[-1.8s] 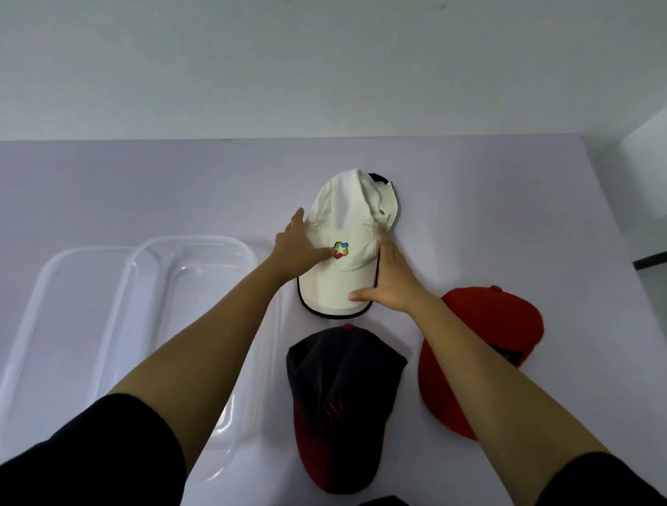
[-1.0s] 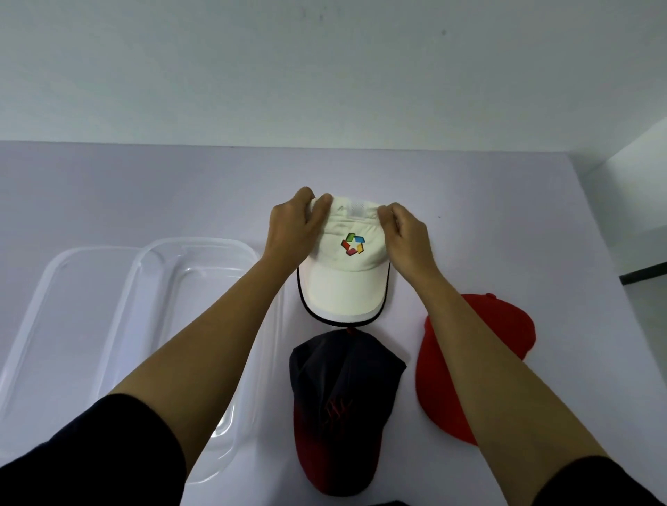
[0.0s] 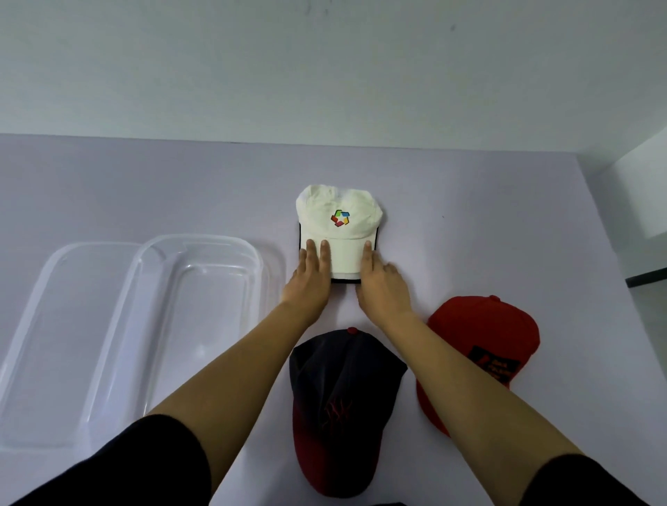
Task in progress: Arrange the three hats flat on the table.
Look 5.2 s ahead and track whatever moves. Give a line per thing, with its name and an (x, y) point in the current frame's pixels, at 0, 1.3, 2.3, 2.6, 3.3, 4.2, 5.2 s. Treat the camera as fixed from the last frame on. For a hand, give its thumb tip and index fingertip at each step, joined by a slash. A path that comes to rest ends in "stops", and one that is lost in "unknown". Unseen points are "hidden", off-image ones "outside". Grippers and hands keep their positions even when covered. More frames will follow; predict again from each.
white cap with colorful logo: (340, 233) (348, 241) (345, 236) (350, 246) (345, 245) (356, 227) (358, 232)
left hand: (322, 281)/(319, 240) (315, 280)/(316, 268) (318, 275)/(316, 271) (301, 268)/(298, 240) (328, 206)/(335, 207) (351, 195)/(338, 184) (366, 182)/(342, 203)
right hand: (356, 284)/(370, 241) (377, 282)/(379, 256) (358, 278)/(361, 254) (388, 283)/(386, 252) (374, 280)/(394, 233) (397, 229)/(381, 233) (385, 225)/(386, 229)

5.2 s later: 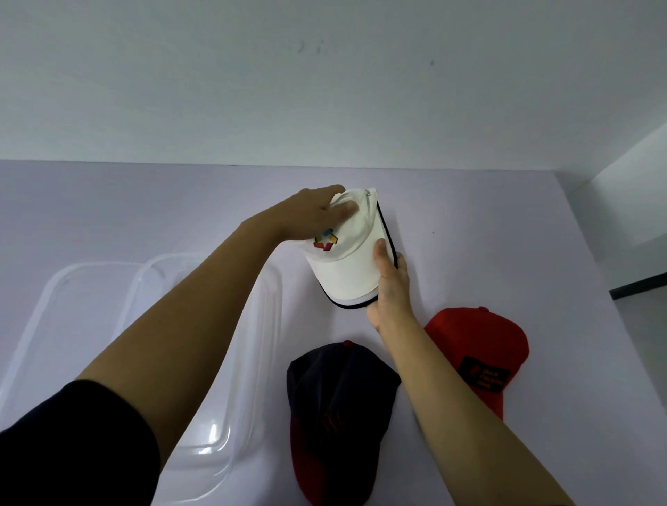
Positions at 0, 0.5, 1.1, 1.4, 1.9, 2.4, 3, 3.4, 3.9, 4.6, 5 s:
white cap with colorful logo: (349, 248) (333, 251) (328, 251) (339, 244) (339, 240) (338, 267) stops
red cap with black patch: (475, 365) (475, 365) (475, 365) (475, 365) (475, 365) (475, 365) (475, 365) (475, 365) (461, 378) (459, 365) (459, 365)
left hand: (355, 202)/(334, 222) (361, 190)/(339, 204) (363, 161)/(340, 182) (313, 191)/(321, 203) (293, 225)/(285, 231) (321, 276)/(312, 275) (322, 277)/(306, 261) (426, 296)/(433, 297) (428, 312)/(435, 328) (305, 351)/(293, 326) (294, 365)/(306, 376)
right hand: (375, 241)/(376, 245) (366, 245)/(360, 247) (359, 252)/(344, 249) (374, 257)/(358, 250) (366, 258)/(352, 253) (365, 279)/(367, 290) (370, 280)/(375, 265) (544, 326)/(538, 318) (516, 334)/(508, 341) (392, 389)/(389, 363) (390, 366)/(385, 386)

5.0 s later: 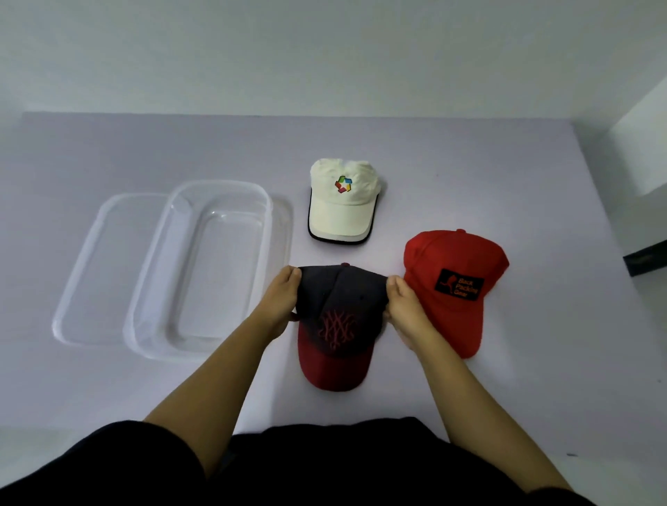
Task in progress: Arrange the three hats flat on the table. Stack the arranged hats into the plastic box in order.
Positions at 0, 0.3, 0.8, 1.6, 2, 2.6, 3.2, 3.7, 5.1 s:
red cap with black patch: (454, 289) (454, 289) (454, 289) (454, 289) (454, 289) (454, 289) (454, 289) (454, 289) (441, 292)
dark cap with maroon brim: (339, 324) (340, 326) (341, 323) (341, 320) (330, 277) (211, 282) (214, 291) (217, 294) (219, 309)
left hand: (299, 269)/(309, 281) (298, 271)/(308, 281) (304, 280)/(297, 276) (318, 292)/(319, 305) (295, 251)/(308, 260) (170, 254)/(184, 269) (197, 236)/(196, 206) (232, 260)/(238, 229) (454, 265)/(449, 269)
right hand: (386, 280)/(379, 294) (389, 279)/(380, 292) (375, 309)/(401, 289) (357, 331)/(372, 306) (358, 299)/(365, 281) (247, 304)/(268, 277) (247, 307)/(266, 276) (242, 302)/(265, 276) (406, 330)/(467, 301)

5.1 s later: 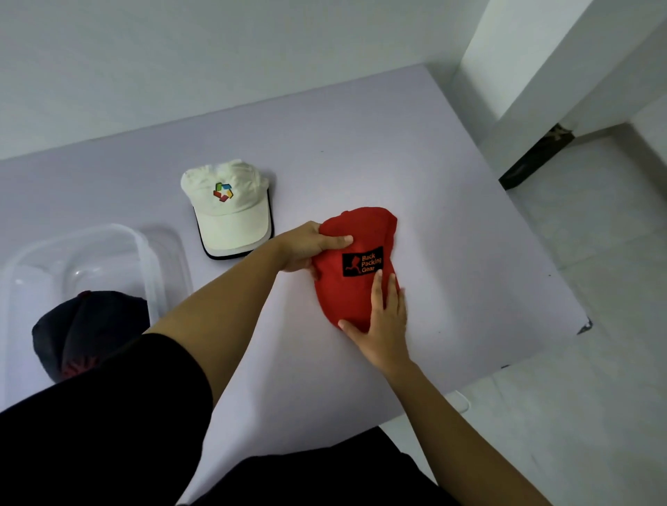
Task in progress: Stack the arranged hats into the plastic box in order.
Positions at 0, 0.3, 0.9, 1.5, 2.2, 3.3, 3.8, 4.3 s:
white cap with colorful logo: (229, 208) (229, 208) (229, 208) (229, 208) (229, 208) (229, 208) (228, 215) (213, 216)
red cap with black patch: (356, 267) (298, 235) outside (60, 283) (113, 280) (137, 290) stops
dark cap with maroon brim: (89, 349) (89, 349) (89, 349) (40, 395) (76, 378) (121, 376) stops
left hand: (353, 241)/(353, 246) (275, 211)/(283, 212) outside (12, 302)/(18, 308) (50, 295)/(66, 285) (96, 210)/(90, 190) (212, 194)/(203, 185) (205, 212)/(188, 211)
right hand: (333, 318)/(379, 269) (271, 302)/(320, 250) (39, 376)/(92, 286) (66, 415)/(61, 341) (66, 391)/(84, 310) (169, 257)/(213, 207) (231, 261)/(260, 215) (229, 262)/(267, 212)

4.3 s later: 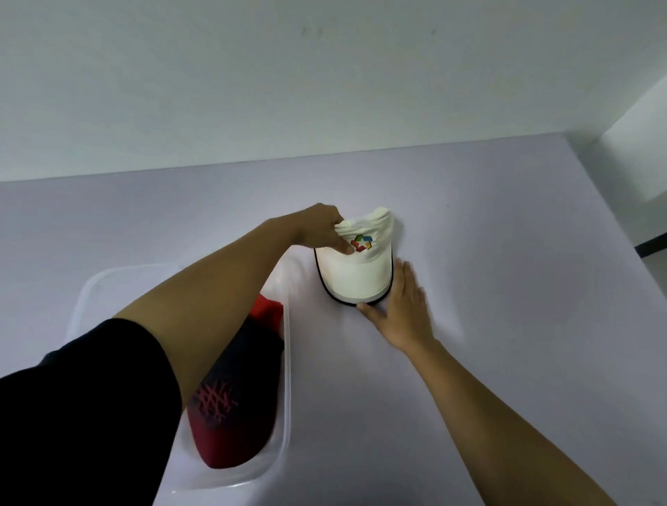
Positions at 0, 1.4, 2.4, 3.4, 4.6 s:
white cap with colorful logo: (356, 257) (195, 227) (222, 274) (222, 283) (222, 289)
red cap with black patch: (267, 311) (204, 309) (185, 323) (185, 318) (185, 318)
dark cap with maroon brim: (238, 394) (216, 390) (203, 397) stops
left hand: (355, 253)/(337, 249) (179, 227)/(173, 223) (202, 296)/(183, 292) (207, 298)/(188, 306) (201, 283)/(193, 284)
right hand: (357, 303)/(399, 260) (200, 392)/(211, 306) (191, 400)/(208, 308) (242, 295)/(262, 298) (253, 281)/(257, 278)

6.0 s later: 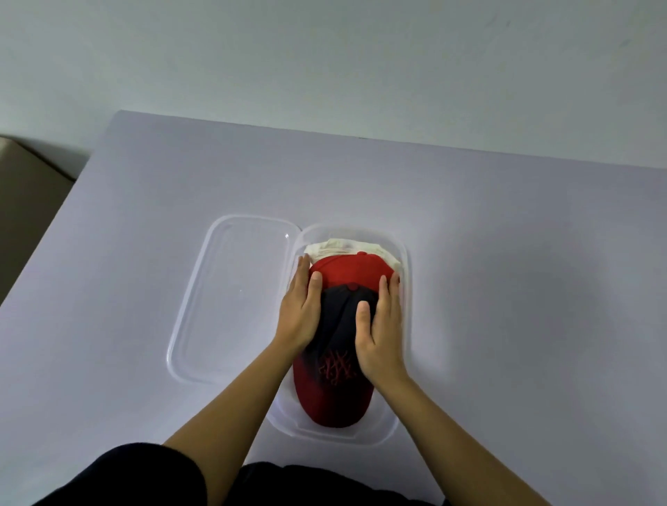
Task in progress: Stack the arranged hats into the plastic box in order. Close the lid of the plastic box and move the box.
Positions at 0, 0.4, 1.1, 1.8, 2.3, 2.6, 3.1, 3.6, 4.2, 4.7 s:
white cap with colorful logo: (349, 248) (349, 248) (349, 248) (349, 248) (349, 248) (349, 248) (349, 248) (349, 248) (405, 150) (411, 123)
red cap with black patch: (350, 273) (350, 273) (350, 273) (350, 273) (350, 273) (350, 273) (350, 273) (350, 273) (416, 160) (420, 130)
dark cap with maroon brim: (336, 355) (336, 355) (336, 355) (336, 355) (336, 355) (336, 355) (336, 355) (336, 355) (399, 235) (404, 201)
clear plastic box: (342, 334) (342, 334) (342, 334) (342, 334) (342, 334) (342, 334) (342, 334) (342, 334) (401, 224) (405, 190)
clear plastic lid: (233, 299) (233, 299) (233, 299) (210, 281) (328, 325) (336, 328) (339, 329) (339, 329) (401, 220) (405, 186)
left hand: (316, 271)/(308, 251) (316, 272)/(307, 244) (298, 235)/(294, 218) (170, 276)/(145, 251) (278, 309)/(263, 287) (293, 315)/(276, 283) (293, 317)/(286, 284) (292, 325)/(268, 297) (362, 206)/(342, 198) (369, 175)/(349, 169)
right hand: (362, 303)/(383, 273) (340, 303)/(378, 266) (346, 319)/(384, 279) (393, 353)/(413, 315) (407, 317)/(406, 299) (402, 323)/(410, 300) (400, 328)/(410, 305) (389, 349)/(411, 329) (443, 234)/(462, 221) (443, 197)/(462, 187)

